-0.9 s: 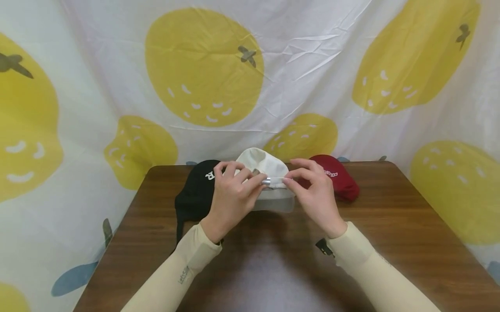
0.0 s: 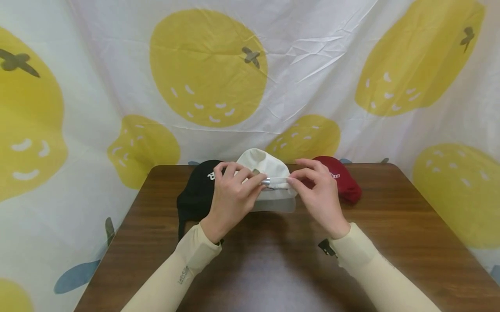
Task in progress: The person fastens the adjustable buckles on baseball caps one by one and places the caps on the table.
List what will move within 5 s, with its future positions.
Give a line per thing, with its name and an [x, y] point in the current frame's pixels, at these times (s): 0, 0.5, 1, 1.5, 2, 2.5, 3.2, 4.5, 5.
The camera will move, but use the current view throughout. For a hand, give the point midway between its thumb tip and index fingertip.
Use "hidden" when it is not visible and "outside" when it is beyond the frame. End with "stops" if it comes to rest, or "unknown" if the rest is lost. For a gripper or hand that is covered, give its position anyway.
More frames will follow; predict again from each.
white baseball cap: [266, 179] [266, 180] [264, 180] [263, 180] [262, 179] [262, 180] [262, 180] [258, 180] [254, 180]
left hand: [268, 179] [267, 180] [266, 180] [264, 180] [263, 180] [263, 181] [262, 182] [258, 185] [260, 189]

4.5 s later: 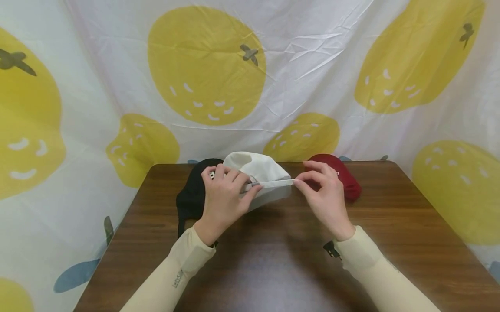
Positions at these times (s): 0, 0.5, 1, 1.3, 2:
white baseball cap: [257, 178] [253, 178] [264, 181] [267, 185] [266, 195]
left hand: [257, 183] [259, 187] [266, 192] [270, 197] [270, 207]
right hand: [296, 179] [293, 180] [294, 177] [290, 160] [258, 179]

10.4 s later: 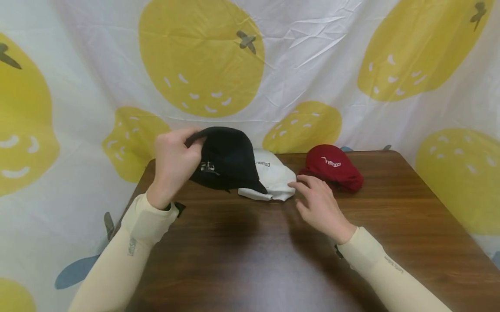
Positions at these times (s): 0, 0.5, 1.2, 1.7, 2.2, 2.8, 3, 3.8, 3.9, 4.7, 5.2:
black baseball cap: [223, 159] [254, 182] [263, 197] [258, 203] [258, 205] [257, 206] [256, 203] [252, 181] [251, 180] stops
left hand: [210, 137] [240, 159] [252, 176] [252, 182] [249, 183] [256, 186] [255, 182] [268, 195] [266, 196] [255, 211] [261, 206]
right hand: [294, 191] [295, 195] [303, 190] [287, 208] [284, 207] [283, 201] [283, 198] [277, 167] [276, 165] [271, 160] [274, 162]

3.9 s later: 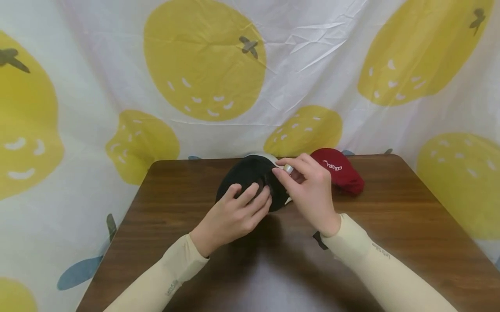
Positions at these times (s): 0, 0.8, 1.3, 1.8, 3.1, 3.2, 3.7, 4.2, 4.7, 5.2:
left hand: [267, 197] [257, 213] [263, 208] [258, 199] [248, 169] [251, 172] [257, 180] [259, 182] [255, 180] [255, 178]
right hand: [277, 167] [272, 161] [275, 163] [275, 167] [269, 169] [268, 169] [265, 173] [263, 176] stops

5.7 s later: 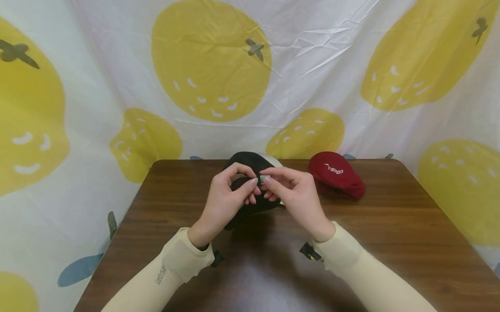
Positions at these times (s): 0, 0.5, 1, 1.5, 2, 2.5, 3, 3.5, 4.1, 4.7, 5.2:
left hand: [259, 178] [259, 179] [259, 178] [258, 178] [261, 180] [262, 182] [269, 187] [268, 186] [266, 186] stops
right hand: [265, 177] [265, 177] [265, 176] [266, 176] [265, 178] [265, 177] [268, 177] [267, 178] [269, 179] [272, 179] [275, 178]

